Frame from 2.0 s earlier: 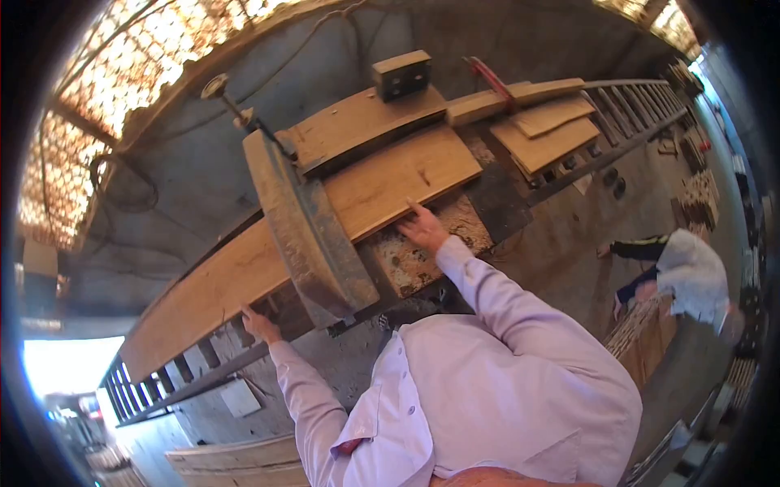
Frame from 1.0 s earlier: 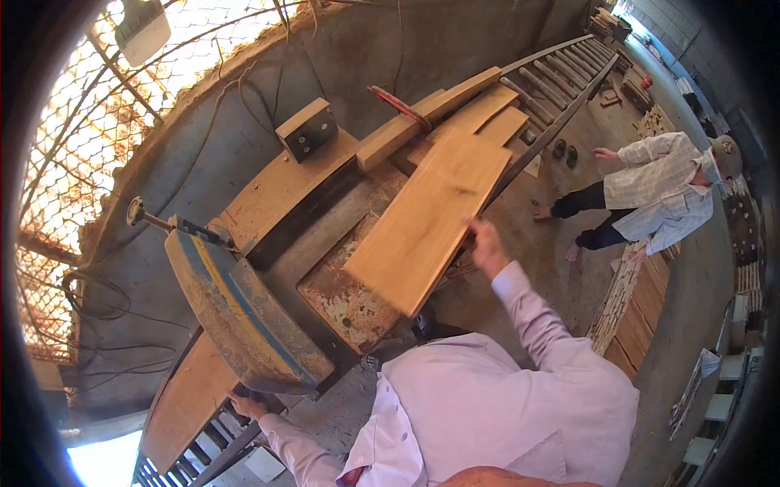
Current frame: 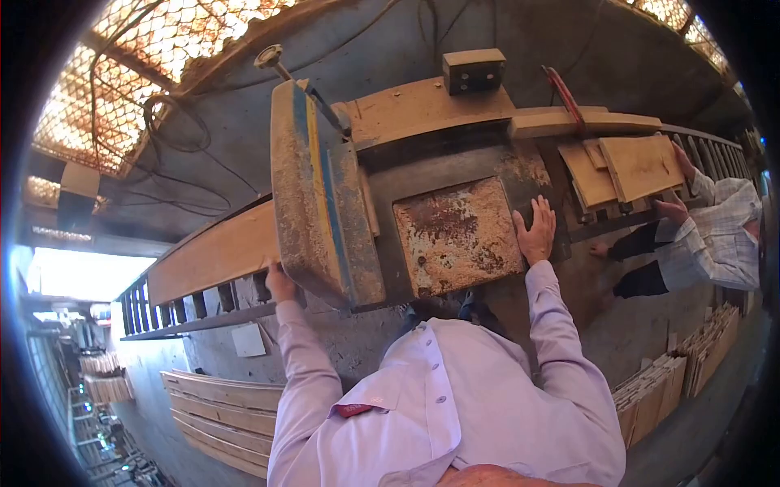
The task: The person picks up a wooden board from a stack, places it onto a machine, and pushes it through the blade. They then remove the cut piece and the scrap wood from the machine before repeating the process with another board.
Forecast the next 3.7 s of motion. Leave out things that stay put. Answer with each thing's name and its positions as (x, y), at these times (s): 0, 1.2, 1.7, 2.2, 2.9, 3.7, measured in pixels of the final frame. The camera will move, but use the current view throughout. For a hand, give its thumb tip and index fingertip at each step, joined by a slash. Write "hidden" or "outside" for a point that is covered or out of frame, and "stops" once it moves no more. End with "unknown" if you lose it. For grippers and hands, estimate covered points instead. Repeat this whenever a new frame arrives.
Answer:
smooth wooden board: (232, 250) (340, 203) (346, 203) (299, 221) stops
left hand: (288, 268)/(280, 260) (298, 256)/(309, 254) (307, 256)/(316, 258) (260, 264)/(268, 262) (261, 264)/(269, 262) (271, 260)/(279, 264)
right hand: (518, 214)/(536, 198) (518, 191)/(534, 185) (516, 188)/(533, 184) (513, 187)/(530, 182) (512, 186)/(532, 183) (530, 185)/(534, 185)

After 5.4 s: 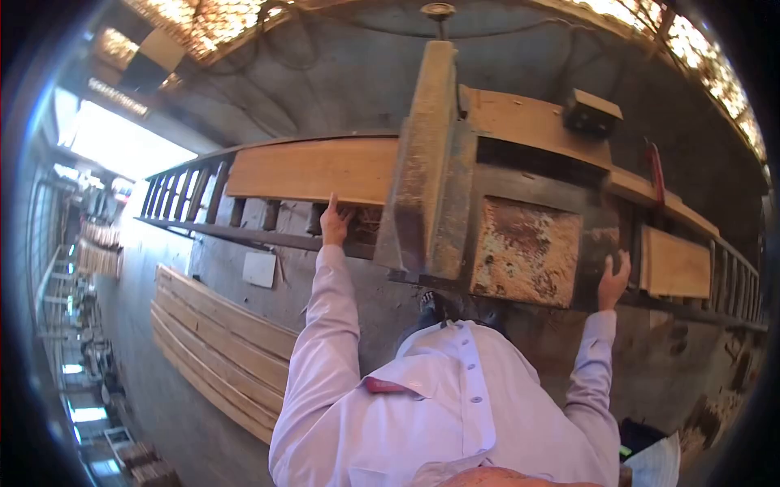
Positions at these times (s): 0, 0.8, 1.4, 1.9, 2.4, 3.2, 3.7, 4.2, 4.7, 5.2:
smooth wooden board: (335, 169) (449, 184) (471, 184) (474, 188) (474, 188) (479, 191) (474, 189) (476, 190) (478, 187) (375, 174)
left hand: (331, 195)/(338, 195) (345, 203)/(355, 201) (364, 204)/(372, 203) (379, 214)/(385, 214) (355, 197)/(356, 198) (335, 197)/(343, 198) (336, 196)/(342, 196) (338, 193)/(344, 196) (356, 197)/(357, 199) (365, 194)/(372, 189)
right hand: (611, 258)/(624, 251) (588, 254)/(606, 251) (596, 240)/(608, 238) (596, 237)/(607, 237) (596, 235)/(603, 235) (595, 235)/(606, 234) (597, 235)/(606, 236) (596, 232)/(606, 234) (595, 235)/(606, 234) (531, 220)/(525, 218)

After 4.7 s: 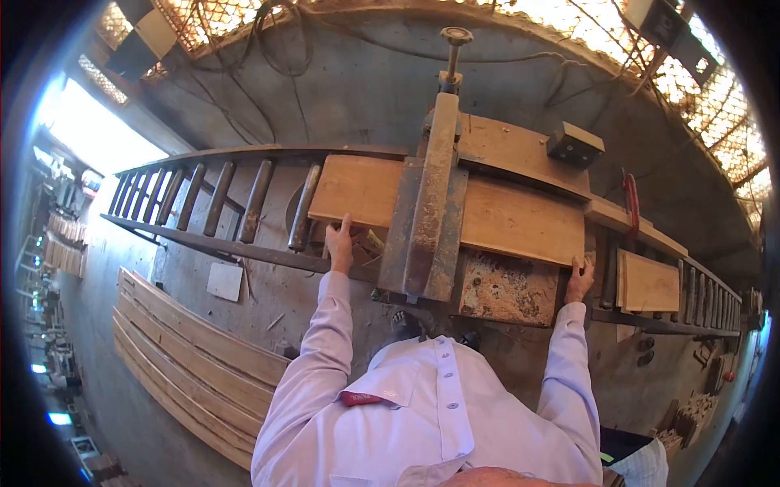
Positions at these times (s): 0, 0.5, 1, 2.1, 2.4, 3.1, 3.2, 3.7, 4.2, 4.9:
smooth wooden board: (463, 209) (362, 191) (349, 200) (372, 309) (502, 281) (651, 285) (656, 292) (656, 292) hidden hidden
short cut wooden piece: hidden (526, 225) (523, 221) (663, 296) (702, 322) (702, 322) (702, 322) hidden hidden hidden
left hand: (347, 214)/(347, 217) (355, 211)/(361, 206) (338, 221)/(342, 216) (420, 302)/(407, 284) (508, 324)/(494, 295) (681, 268)/(675, 255) (671, 309)/(675, 291) (536, 356)/(530, 350) (411, 442)/(408, 444) outside
right hand: (576, 258)/(585, 258) (517, 244)/(509, 242) (515, 242)/(512, 240) (668, 313)/(664, 310) (637, 334)/(636, 336) (519, 435)/(514, 435) (534, 431)/(531, 431) (554, 367)/(552, 365) (537, 341)/(535, 339) (441, 405)/(443, 404)

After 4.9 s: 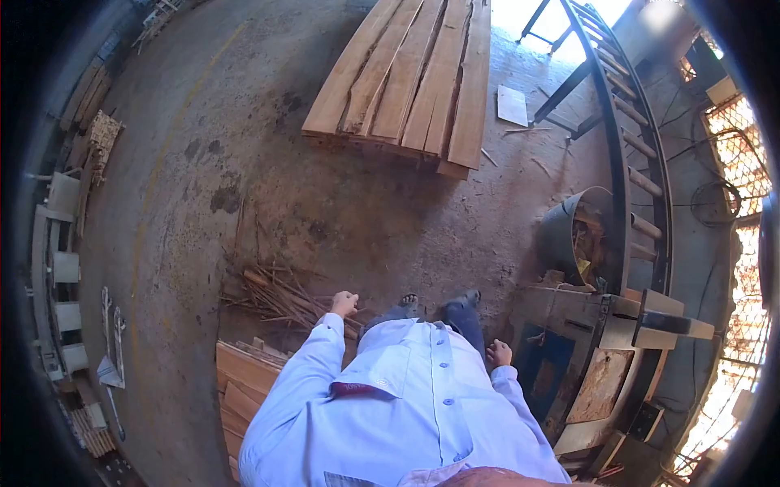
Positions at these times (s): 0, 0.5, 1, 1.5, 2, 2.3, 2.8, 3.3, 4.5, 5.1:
long bark-edged wooden plank: (385, 55) (385, 55) (385, 55) (385, 55) (385, 55) (373, 51) (380, 50) (395, 57) (463, 37) (489, 59)
left hand: (357, 295)/(357, 301) (357, 262)/(356, 270) (352, 169)/(351, 175) (343, 125)/(343, 131) (342, 119)/(342, 126) (340, 117)/(342, 128) (361, 112)/(361, 117) (377, 124)/(377, 130) (433, 71)/(436, 85) (467, 114)/(452, 119)
right hand: (495, 338)/(492, 340) (476, 277)/(474, 284) (477, 173)/(476, 177) (479, 205)/(478, 210) (426, 136)/(428, 142) (398, 121)/(403, 127) (401, 119)/(396, 132) (390, 117)/(395, 128) (499, 220)/(497, 229) (528, 318)/(516, 329)

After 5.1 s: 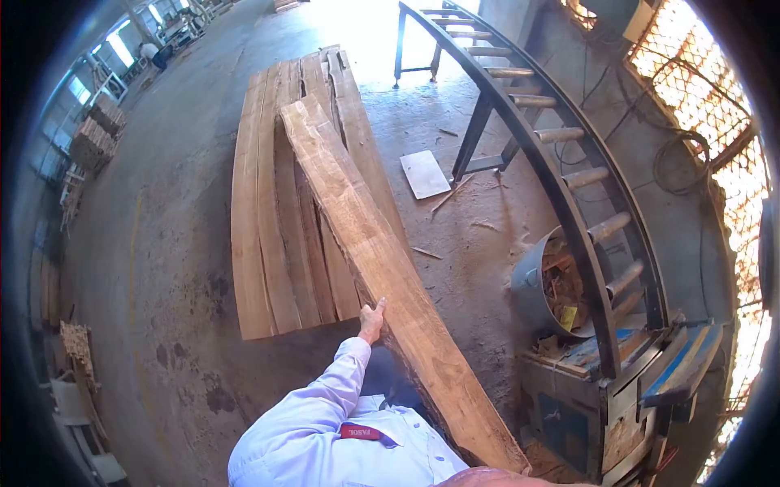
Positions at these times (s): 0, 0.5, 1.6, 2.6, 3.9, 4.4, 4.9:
long bark-edged wooden plank: (372, 250) (367, 233) (442, 311) (507, 369) (638, 347) (647, 310) (655, 304)
left hand: (384, 300)/(372, 308) (391, 289)/(381, 297) (372, 255)/(384, 255) (419, 300)/(421, 301) (623, 272)/(616, 269) (636, 273)/(615, 278) (639, 316)/(625, 318)
right hand: (526, 471)/(521, 472) (539, 450)/(530, 452) (534, 473)/(546, 460) outside (629, 474)/(625, 474) (657, 429)/(652, 428) (649, 429)/(642, 433)

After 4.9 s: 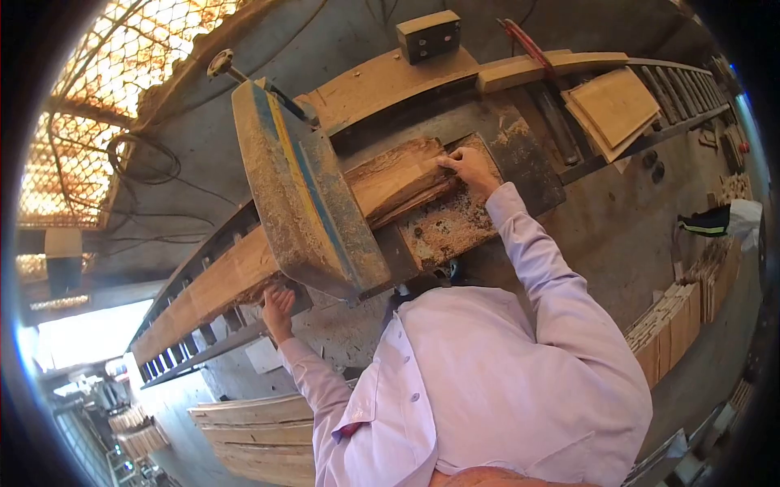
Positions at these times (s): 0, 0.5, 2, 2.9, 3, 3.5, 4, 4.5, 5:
long bark-edged wooden plank: (246, 264) (251, 266) (206, 293) (221, 265) (222, 263) (196, 295) (206, 278) (219, 265) (225, 254)
left hand: (265, 290)/(278, 289) (278, 286)/(280, 279) (253, 273)/(251, 274) (229, 274)/(242, 279) (228, 273)/(240, 278) (226, 281)/(236, 285) (220, 285)/(231, 283) (220, 285)/(231, 282) (228, 268)/(240, 267)
right hand: (440, 161)/(450, 164) (454, 156)/(455, 162) (403, 172)/(399, 153) (375, 155)/(387, 161) (374, 155)/(388, 162) (364, 161)/(381, 169) (382, 153)/(391, 153) (376, 165)/(386, 170) (517, 178)/(525, 175)

